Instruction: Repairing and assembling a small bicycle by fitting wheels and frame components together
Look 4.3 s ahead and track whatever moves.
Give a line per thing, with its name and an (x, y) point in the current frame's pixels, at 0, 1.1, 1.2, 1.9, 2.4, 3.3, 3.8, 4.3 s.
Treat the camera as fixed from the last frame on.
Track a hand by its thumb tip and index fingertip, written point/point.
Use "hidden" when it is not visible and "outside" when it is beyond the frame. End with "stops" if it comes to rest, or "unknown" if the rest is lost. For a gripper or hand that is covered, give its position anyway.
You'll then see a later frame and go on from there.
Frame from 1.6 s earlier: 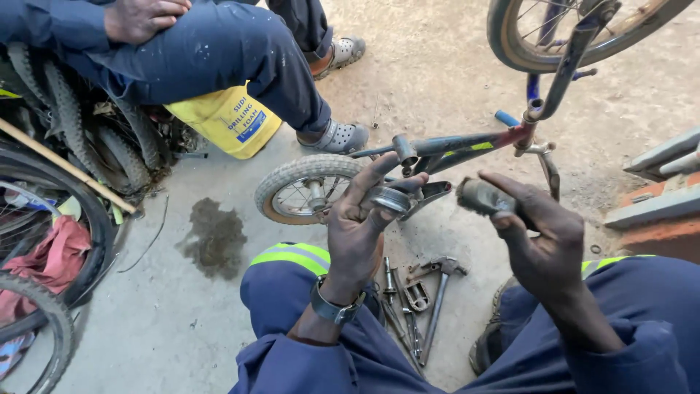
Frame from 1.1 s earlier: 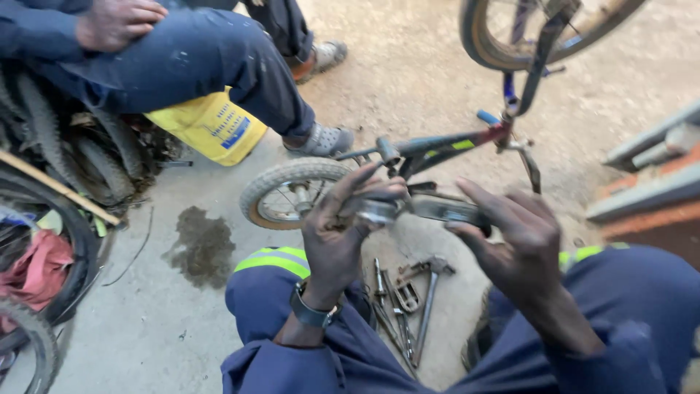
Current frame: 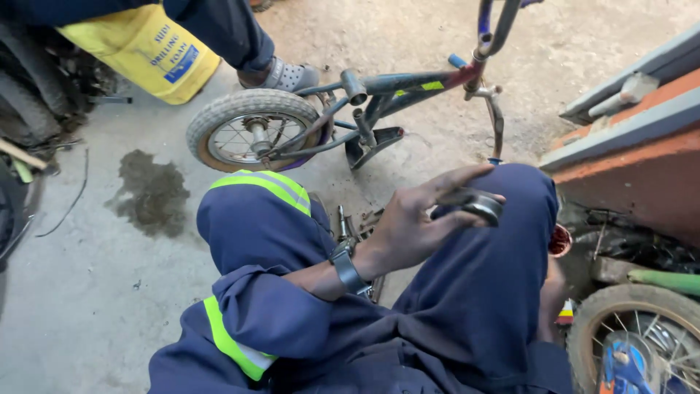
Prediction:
round metal bearing cup: (481, 208) (353, 223) (359, 223) (303, 8) (345, 24) (355, 43) (355, 49) hidden
left hand: (479, 221)/(489, 162) (364, 223)/(364, 178) (343, 220)/(346, 168) (362, 116)/(345, 61) (311, 22)/outside (305, 56)/(301, 41) (310, 62)/(306, 48) (319, 75)/(315, 65)
right hand: (577, 237)/(585, 225) (372, 245)/(347, 213) (365, 235)/(329, 204) (298, 18)/outside (354, 23)/(345, 10) (362, 27)/(343, 35) (359, 34)/(343, 40) (343, 67)/(341, 62)

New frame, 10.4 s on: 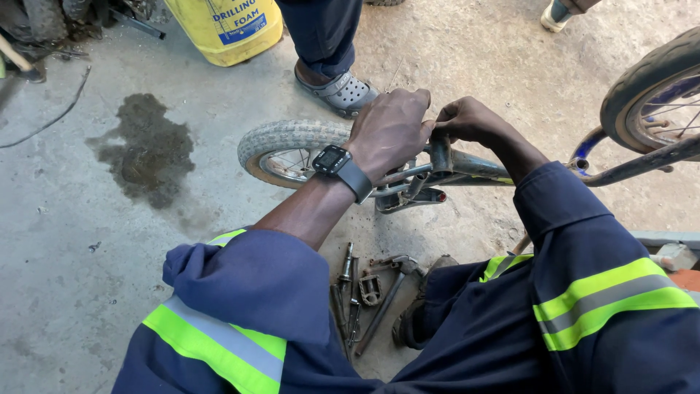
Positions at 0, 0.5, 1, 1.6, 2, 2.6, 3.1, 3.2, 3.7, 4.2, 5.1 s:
small blue and red child's bicycle: (474, 166) (474, 166) (474, 166) (474, 166) (474, 166) (474, 166) (498, 165) (496, 166) (492, 166) (483, 167) (480, 167)
left hand: (429, 122)/(423, 113) (428, 122)/(422, 112) (427, 125)/(422, 116) (433, 127)/(421, 122) (436, 131)/(435, 130) (438, 136)/(430, 136) (434, 125)/(436, 124) (431, 130)/(439, 132) (439, 135)/(440, 137) (441, 139)/(440, 136) (451, 141)/(434, 143)
right hand: (431, 130)/(438, 129) (434, 129)/(439, 128) (441, 125)/(441, 129) (442, 134)/(441, 132) (461, 130)/(453, 129) (480, 137)/(470, 128) (516, 189)/(511, 173) (516, 185)/(510, 169) (510, 186)/(509, 165) (479, 202)/(481, 191) (460, 201)/(462, 183)

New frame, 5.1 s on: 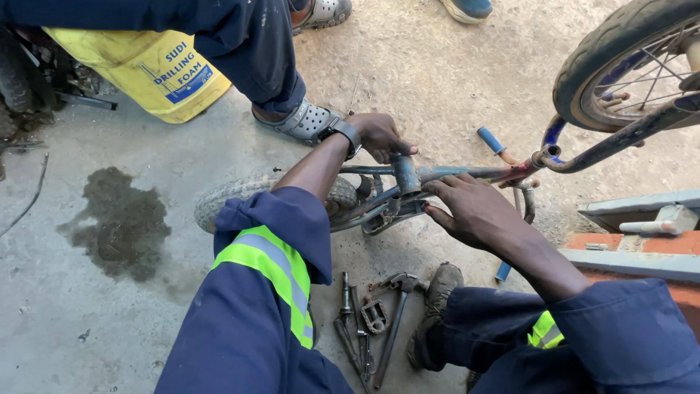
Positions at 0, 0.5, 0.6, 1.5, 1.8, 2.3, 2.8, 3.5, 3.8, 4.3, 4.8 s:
small blue and red child's bicycle: (442, 174) (443, 176) (443, 176) (443, 178) (444, 175) (443, 177) (424, 210) (426, 244) (410, 251) (402, 255) (398, 261)
round metal bearing cup: (400, 155) (402, 158) (402, 158) (400, 154) (402, 152) hidden hidden hidden hidden (358, 252) (350, 256)
left hand: (411, 152)/(397, 156) (410, 157)/(412, 152) (410, 161)/(411, 156) (403, 143)/(401, 149) (405, 148)/(412, 148) (405, 155)/(407, 148) (387, 187)/(392, 177) (360, 244)/(367, 229) (360, 249)/(366, 236) (354, 265)/(359, 244) (350, 267)/(358, 247)
right hand: (428, 212)/(428, 192) (432, 209)/(433, 193) (432, 210)/(433, 194) (437, 210)/(437, 191) (439, 209)/(439, 193) (434, 202)/(433, 166) (418, 213)/(414, 192) (396, 263)/(394, 241) (403, 270)/(394, 245) (389, 278)/(383, 248) outside/(362, 359)

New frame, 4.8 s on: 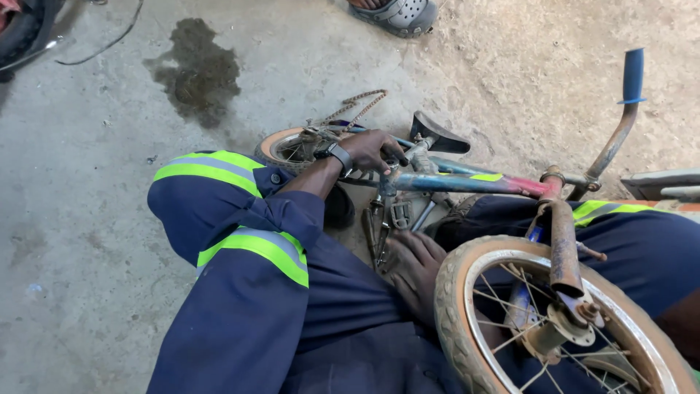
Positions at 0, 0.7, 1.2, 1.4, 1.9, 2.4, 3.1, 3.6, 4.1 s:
round metal bearing cup: (394, 165) (386, 170) (379, 175) stops
left hand: (391, 175)/(403, 159) (391, 176)/(402, 159) (374, 181)/(389, 160) (363, 160)/(374, 153) (383, 190)/(371, 178) (392, 185)/(376, 181) stops
right hand: (389, 279)/(389, 242) (467, 180)/(457, 168) (402, 177)/(392, 165) (389, 184)/(376, 173) (387, 179)/(378, 166) (392, 179)/(376, 167) (379, 181)/(372, 168) (386, 183)/(373, 167) (389, 178)/(375, 163)

